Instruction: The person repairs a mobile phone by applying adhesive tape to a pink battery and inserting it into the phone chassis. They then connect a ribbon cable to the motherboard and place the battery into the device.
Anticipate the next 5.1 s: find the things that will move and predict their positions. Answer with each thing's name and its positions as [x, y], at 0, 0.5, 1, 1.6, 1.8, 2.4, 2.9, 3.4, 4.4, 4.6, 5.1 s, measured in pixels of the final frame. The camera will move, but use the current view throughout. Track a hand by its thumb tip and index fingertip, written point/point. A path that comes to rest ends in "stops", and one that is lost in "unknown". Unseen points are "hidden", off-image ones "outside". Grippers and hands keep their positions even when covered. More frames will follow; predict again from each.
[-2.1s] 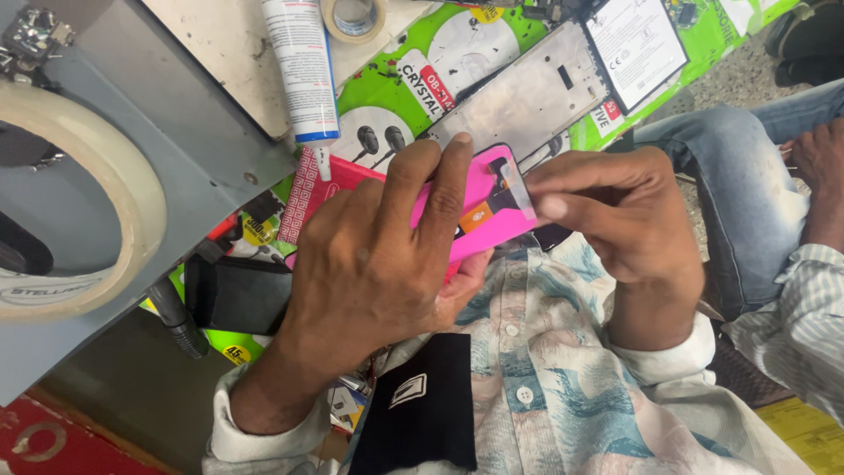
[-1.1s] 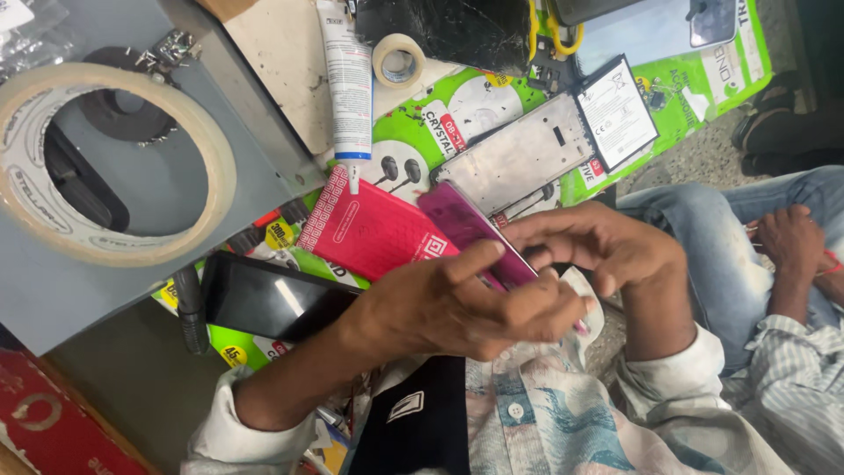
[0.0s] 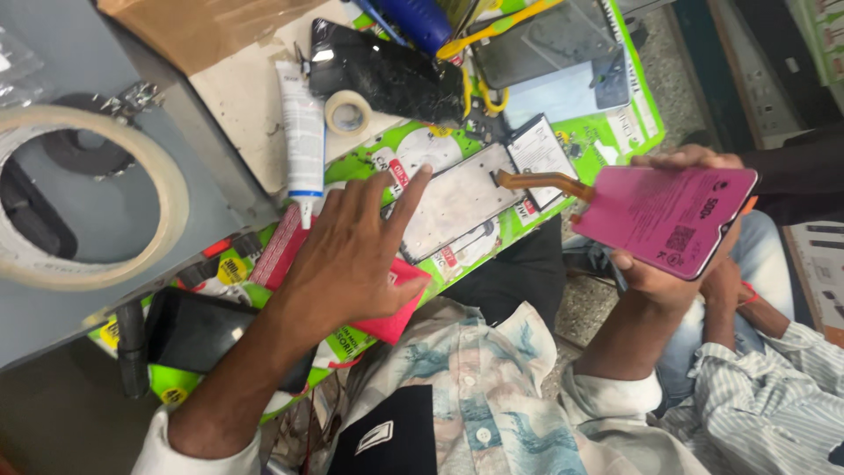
pink-backed phone display with ribbon cable: [662, 218] [716, 218] [695, 231] [582, 303] [562, 297] [538, 284] [559, 271] [531, 274] [523, 249] [506, 251] [487, 235]
phone chassis: [455, 202] [446, 207] [368, 259] [307, 269] [310, 266] [332, 294] [389, 301] [388, 303] [376, 297] [368, 281] [347, 272]
left hand: [424, 281]/[421, 163] [416, 270]/[404, 167] [326, 289]/[294, 164] [255, 344]/[226, 223] [259, 342]/[235, 219] [325, 392]/[250, 273] [392, 383]/[316, 270] [391, 382]/[307, 264] [376, 385]/[311, 258] [356, 357]/[291, 246] [352, 355]/[248, 251]
right hand: [617, 257]/[706, 169] [686, 247]/[773, 176] [717, 265]/[755, 195] [570, 347]/[606, 245] [541, 343]/[583, 245] [520, 331]/[560, 232] [540, 322]/[579, 219] [513, 328]/[542, 220] [500, 312]/[546, 186] [487, 319]/[518, 182] [472, 318]/[489, 164]

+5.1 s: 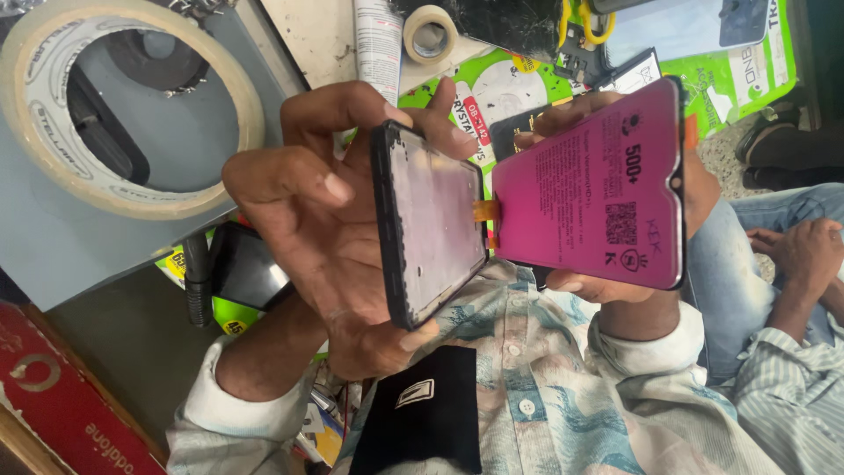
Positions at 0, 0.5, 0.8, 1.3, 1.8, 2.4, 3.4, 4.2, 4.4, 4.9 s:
pink-backed phone display with ribbon cable: [585, 198] [555, 196] [541, 196] [504, 199] [487, 202] [498, 219] [474, 212] [429, 222] [431, 220] [437, 222]
phone chassis: [431, 222] [442, 230] [449, 222] [457, 216] [457, 213] [479, 221] [465, 212] [425, 231] [427, 228] [433, 231]
left hand: [429, 318]/[329, 182] [455, 315]/[361, 182] [465, 308]/[371, 172] [469, 310]/[372, 171] [468, 315]/[375, 161] [480, 307]/[399, 174] [475, 298]/[396, 185] [327, 288]/[283, 180] [332, 283]/[280, 186] [331, 294]/[286, 197]
right hand: [550, 290]/[603, 111] [525, 282]/[556, 122] [517, 284]/[548, 117] [498, 283]/[514, 126] [487, 273]/[499, 151] [478, 277]/[496, 170] [483, 298]/[483, 181] [517, 321]/[570, 291] [534, 307]/[559, 286] [535, 308]/[573, 287]

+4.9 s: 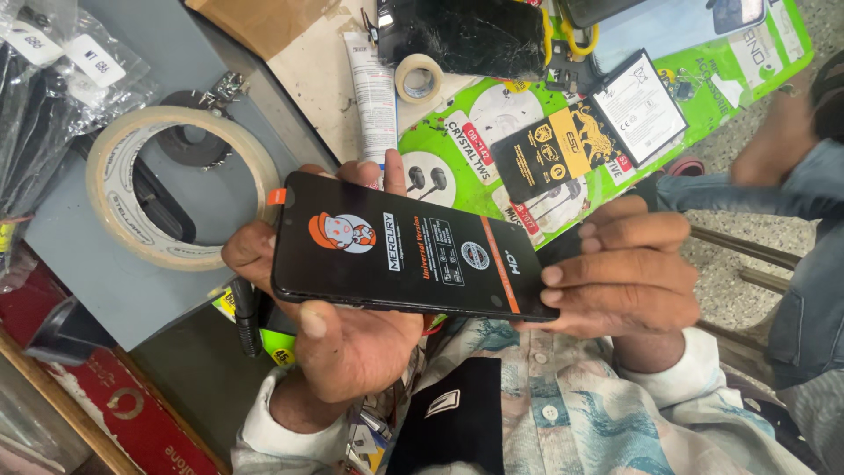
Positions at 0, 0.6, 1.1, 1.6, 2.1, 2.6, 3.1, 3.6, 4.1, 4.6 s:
pink-backed phone display with ribbon cable: [411, 251] [446, 258] [454, 267] [454, 260] [462, 320] [475, 301] [481, 295] [428, 276] [439, 268] [435, 273]
phone chassis: [409, 259] [440, 266] [448, 273] [448, 265] [458, 321] [475, 301] [481, 295] [428, 276] [453, 261] [446, 262]
left hand: [316, 318]/[284, 247] [446, 306]/[368, 253] [464, 323]/[375, 265] [474, 334]/[396, 271] [419, 364]/[399, 252] [395, 313]/[445, 247] [471, 295]/[453, 233] [412, 261]/[361, 210] [461, 274]/[395, 223] [422, 267]/[356, 217]
right hand: [522, 317]/[552, 295] [454, 297]/[461, 271] [457, 313]/[472, 276] [455, 323]/[462, 295] [523, 278]/[520, 189] [519, 250]/[530, 218] [528, 244]/[535, 204] [488, 286]/[496, 258] [495, 290]/[514, 249] [510, 294]/[529, 263]

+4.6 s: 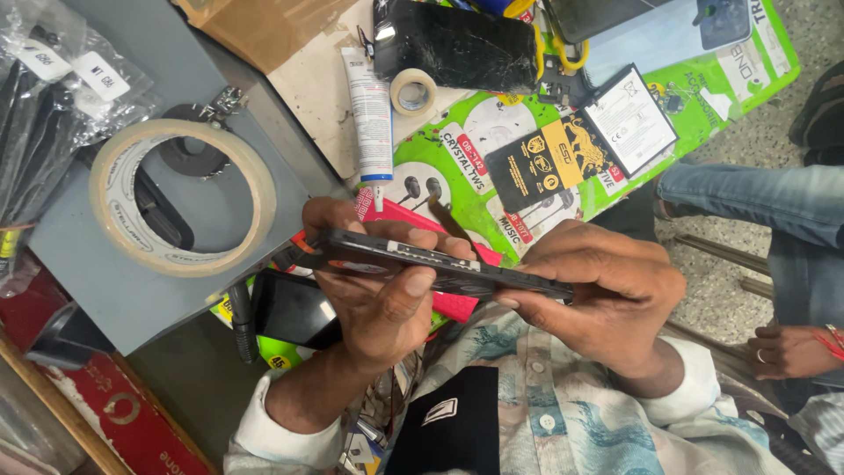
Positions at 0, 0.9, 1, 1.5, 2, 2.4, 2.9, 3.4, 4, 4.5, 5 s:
phone chassis: [446, 264] [458, 261] [461, 266] [500, 261] outside outside [504, 242] [440, 245] stops
red RAJ bubble pouch: [429, 253] [429, 253] [429, 253] [429, 253] [395, 261] [411, 265] [412, 259] [446, 220] stops
small thin metal phone part: hidden hidden hidden hidden hidden hidden hidden hidden [658, 118] [641, 127] [622, 138]
left hand: [422, 268]/[359, 218] [441, 262]/[389, 163] [443, 269]/[392, 173] [478, 315]/[425, 155] [382, 330]/[428, 247] [434, 308]/[427, 227] [418, 298]/[388, 206] [425, 284]/[400, 211] [426, 286]/[400, 211] [427, 286]/[401, 211] [427, 267]/[411, 250]
right hand: [508, 295]/[527, 266] [517, 326]/[573, 262] [544, 329]/[632, 219] [554, 305]/[701, 217] outside [834, 260]/outside [559, 280]/[614, 180] [527, 232]/[535, 199] [676, 128]/[670, 109] [683, 109]/[688, 102] [632, 146]/[629, 141]

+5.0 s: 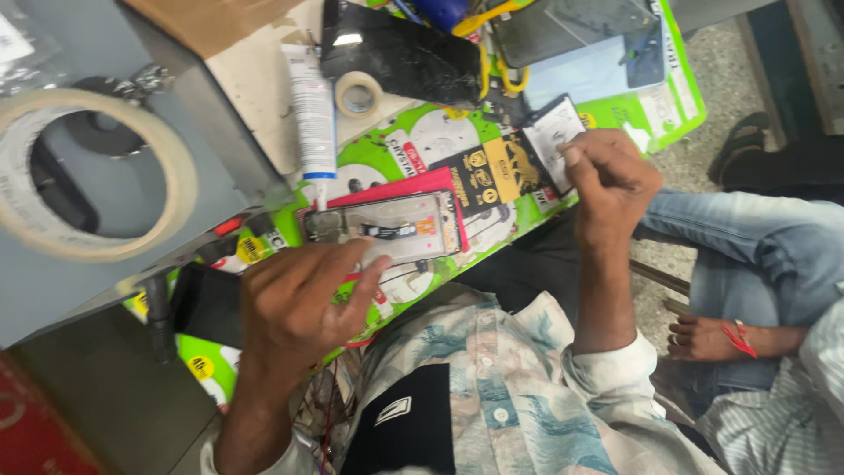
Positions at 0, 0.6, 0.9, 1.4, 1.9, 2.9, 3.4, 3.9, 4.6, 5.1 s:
small thin metal phone part: [563, 148] [425, 190] [424, 192] [441, 189] [444, 200] [440, 202] [439, 196] [449, 222] [444, 220] [443, 216]
left hand: [376, 260]/[360, 241] [410, 198]/[408, 180] [409, 199]/[410, 181] [415, 199]/[418, 181] [427, 209]/[441, 194] [432, 213]/[436, 210] [438, 214]/[445, 204] [444, 224]/[450, 226] [446, 227]/[450, 235] [445, 229]/[455, 234]
right hand: [572, 156]/[569, 151] [443, 200]/[444, 191] [443, 199]/[444, 188] [444, 209]/[449, 195] [436, 223]/[442, 215] [454, 227]/[464, 201] [465, 215]/[478, 180] [456, 241]/[460, 204] [451, 239]/[458, 216] [457, 242]/[463, 222]

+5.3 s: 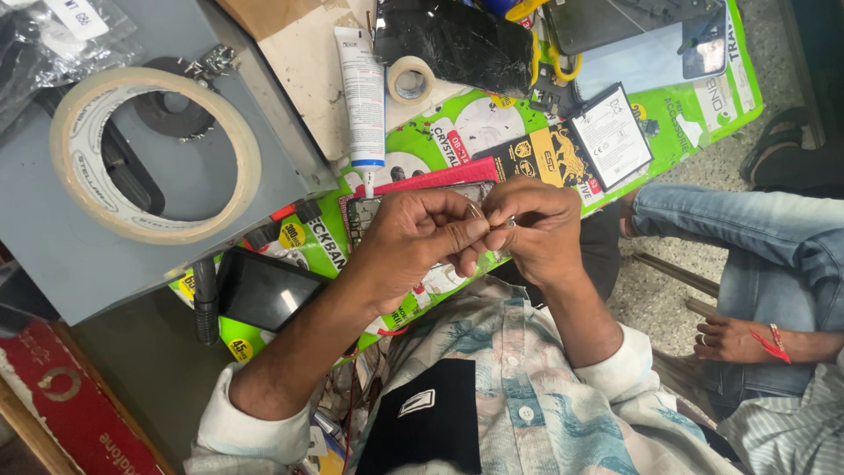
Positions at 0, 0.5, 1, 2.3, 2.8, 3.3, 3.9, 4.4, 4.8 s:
white-labelled phone battery: [611, 137] [611, 137] [614, 140] [597, 121] [517, 149] [547, 142] stops
small dark circuit board: [649, 127] [649, 127] [649, 127] [649, 127] [649, 127] [646, 130] [643, 132] [677, 139] [547, 208]
left hand: [477, 225]/[486, 230] [470, 207]/[473, 210] [453, 200]/[459, 205] [450, 218]/[442, 211] [452, 218]/[449, 209] [459, 220]/[453, 210] [462, 263]/[477, 191] [459, 266]/[468, 192] [456, 267]/[463, 188]
right hand: [490, 239]/[495, 217] [472, 11]/outside [596, 180]/[655, 125] [578, 160]/[641, 126] [520, 187]/[552, 143] [580, 165]/[604, 138] [637, 148]/[642, 124] [659, 154]/[690, 125] [548, 210]/[541, 197]

